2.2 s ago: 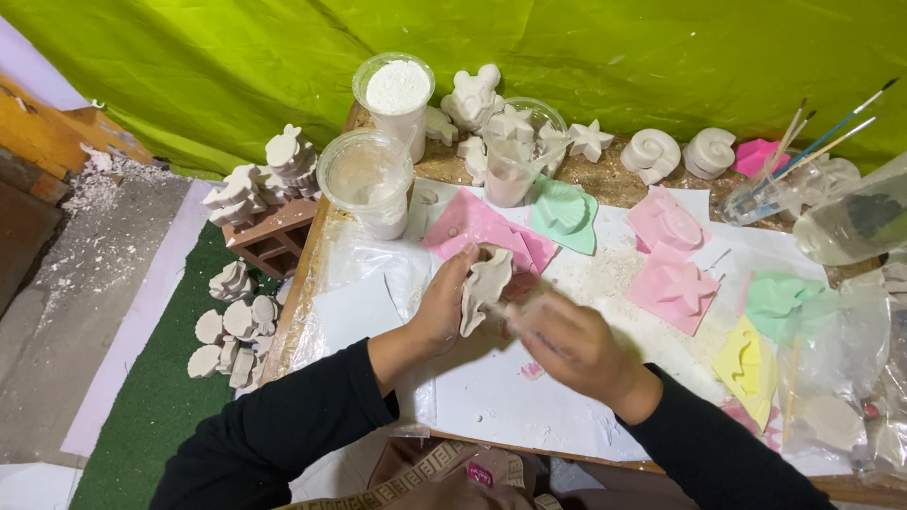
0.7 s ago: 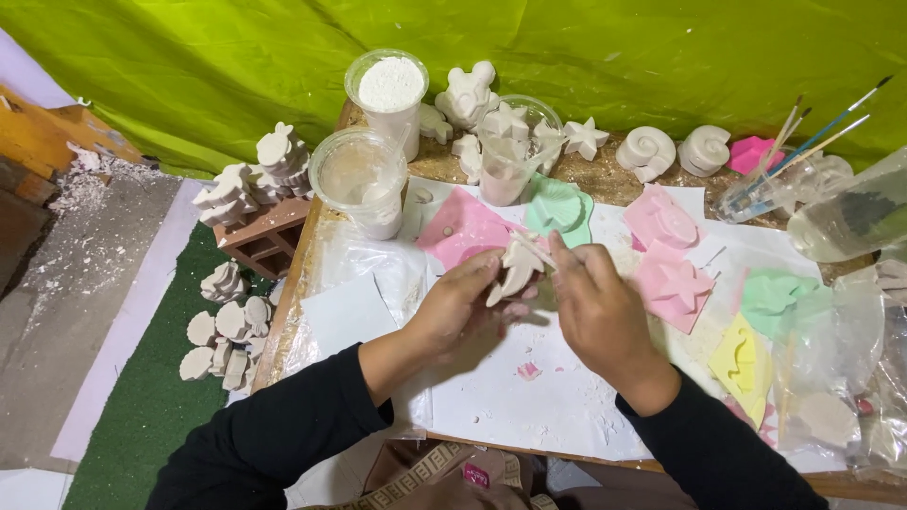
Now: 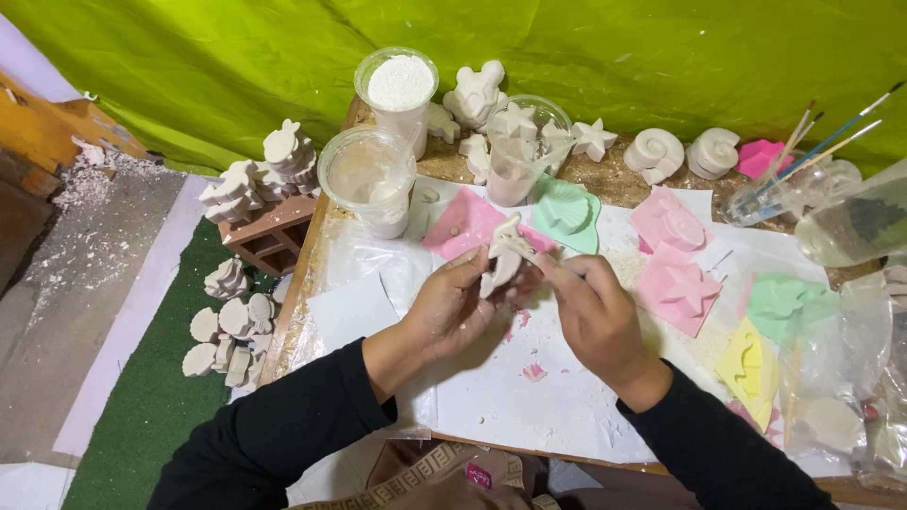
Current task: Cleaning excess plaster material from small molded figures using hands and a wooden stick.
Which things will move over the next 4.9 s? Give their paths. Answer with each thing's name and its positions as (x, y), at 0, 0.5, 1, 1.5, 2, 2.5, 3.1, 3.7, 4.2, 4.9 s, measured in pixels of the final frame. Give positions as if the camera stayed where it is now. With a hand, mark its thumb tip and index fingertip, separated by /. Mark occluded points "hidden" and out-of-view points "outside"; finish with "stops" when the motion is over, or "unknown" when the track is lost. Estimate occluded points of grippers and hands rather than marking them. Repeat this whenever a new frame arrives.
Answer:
flat wooden stick: (527, 252) (545, 253) (542, 272) (510, 302) (519, 288) (516, 273) (494, 295) (494, 297) (511, 285) (498, 295)
right hand: (560, 276)/(541, 260) (573, 271)/(562, 258) (555, 283)/(545, 268) (536, 312)/(525, 297) (549, 302)/(536, 288) (542, 291)/(529, 292) (519, 308)/(511, 311) (521, 310)/(510, 315) (541, 300)/(529, 294) (528, 302)/(511, 292)

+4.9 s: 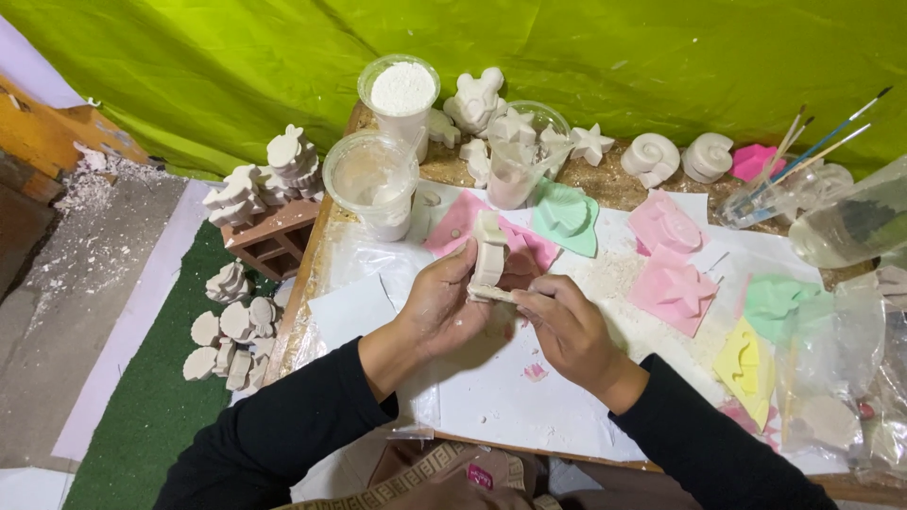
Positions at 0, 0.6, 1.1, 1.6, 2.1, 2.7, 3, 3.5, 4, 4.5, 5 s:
white plaster dolphin figure: (488, 256) (519, 270) (528, 282) (520, 273) (519, 273) (517, 276) (522, 282) (517, 261) (515, 259) (510, 254) (512, 268)
flat wooden stick: (499, 296) (551, 295) (579, 279) (552, 265) (534, 266) (529, 282) (534, 288) (532, 276) (527, 278) (520, 293) (536, 270)
left hand: (481, 242)/(509, 242) (505, 267)/(520, 254) (521, 279)/(530, 278) (514, 257)/(530, 248) (506, 263)/(524, 259) (503, 267)/(524, 254) (502, 273)/(524, 258) (502, 256)/(523, 251) (501, 262)/(519, 249) (489, 259)/(506, 250) (515, 270)/(526, 245)
right hand: (528, 302)/(511, 293) (536, 309)/(556, 279) (564, 279)/(583, 268) (566, 278)/(557, 276) (562, 278)/(553, 272) (548, 296)/(539, 295) (550, 292)/(544, 296) (557, 286)/(547, 278) (549, 292)/(536, 288) (539, 303)/(527, 308) (562, 282)/(553, 280)

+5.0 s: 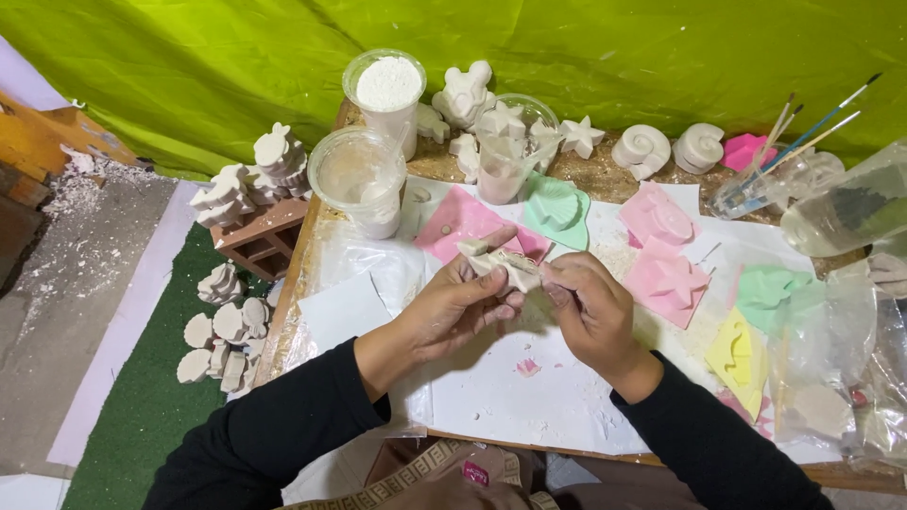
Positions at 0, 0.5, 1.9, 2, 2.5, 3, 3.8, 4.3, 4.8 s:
white plaster dolphin figure: (502, 265) (498, 270) (519, 278) (520, 277) (516, 271) (509, 260) (497, 255) (495, 249) (503, 260)
flat wooden stick: (526, 266) (523, 287) (546, 261) (544, 264) (531, 272) (521, 278) (541, 284) (491, 291) (537, 260)
left hand: (505, 267)/(516, 241) (502, 263)/(508, 280) (506, 277)/(523, 250) (501, 278)/(518, 252) (503, 268)/(518, 234) (500, 266)/(511, 227) (477, 241)/(506, 234) (474, 240)/(502, 223) (483, 252)/(512, 233)
right hand: (552, 278)/(543, 276) (552, 292)/(538, 290) (567, 272)/(559, 265) (564, 277)/(552, 272) (553, 284)/(544, 277) (541, 290)/(533, 280) (534, 287)/(520, 272) (512, 308)/(498, 298) (549, 274)/(542, 257)

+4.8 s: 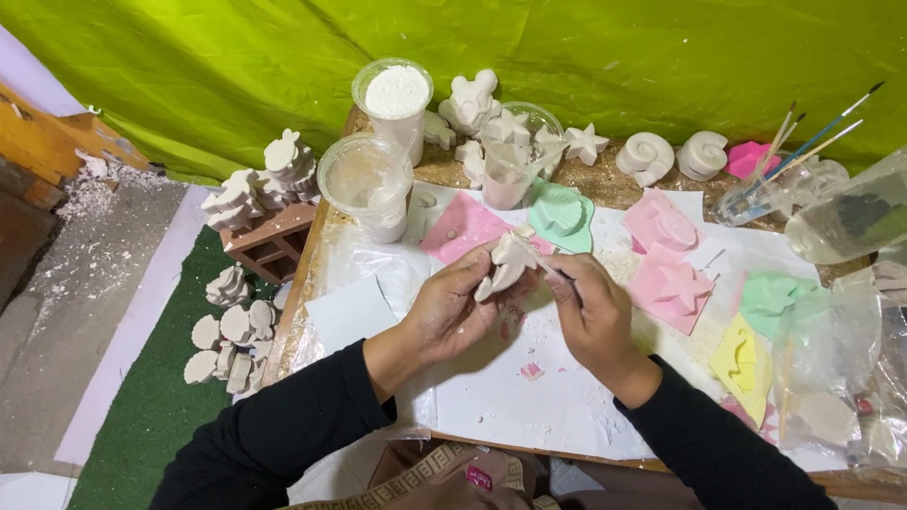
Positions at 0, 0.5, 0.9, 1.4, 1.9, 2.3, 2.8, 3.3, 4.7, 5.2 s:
white plaster dolphin figure: (507, 264) (504, 255) (498, 252) (538, 273) (535, 286) (520, 267) (518, 264) (489, 269) (480, 267) (487, 281)
flat wooden stick: (541, 264) (506, 286) (507, 293) (580, 269) (581, 264) (524, 281) (546, 281) (512, 277) (471, 319) (532, 277)
left hand: (488, 256)/(517, 237) (486, 253)/(515, 234) (478, 250)/(503, 233) (528, 299)/(514, 231) (510, 281)/(539, 267) (504, 271)/(521, 244) (502, 266)/(521, 235) (480, 255)/(510, 235) (453, 229)/(487, 238) (470, 243)/(497, 252)
right hand: (553, 278)/(546, 261) (522, 304)/(513, 288) (524, 308)/(512, 295) (548, 284)/(550, 274) (552, 289)/(570, 229) (542, 301)/(536, 292) (559, 285)/(548, 274) (532, 292)/(521, 276) (497, 336)/(487, 334) (555, 295)/(540, 286)

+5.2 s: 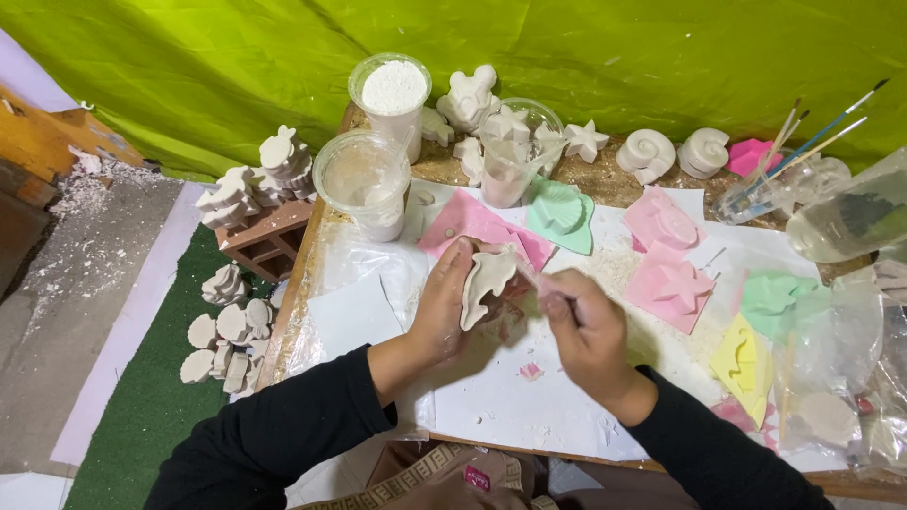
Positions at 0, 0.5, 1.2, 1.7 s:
flat wooden stick: (531, 276) (497, 296) (474, 322) (488, 319)
left hand: (469, 242)/(496, 251) (481, 242)/(515, 257) (476, 235)/(505, 249) (468, 233)/(497, 245)
right hand: (555, 295)/(539, 285) (523, 314)/(511, 306) (498, 335)/(488, 331) (516, 332)/(506, 327)

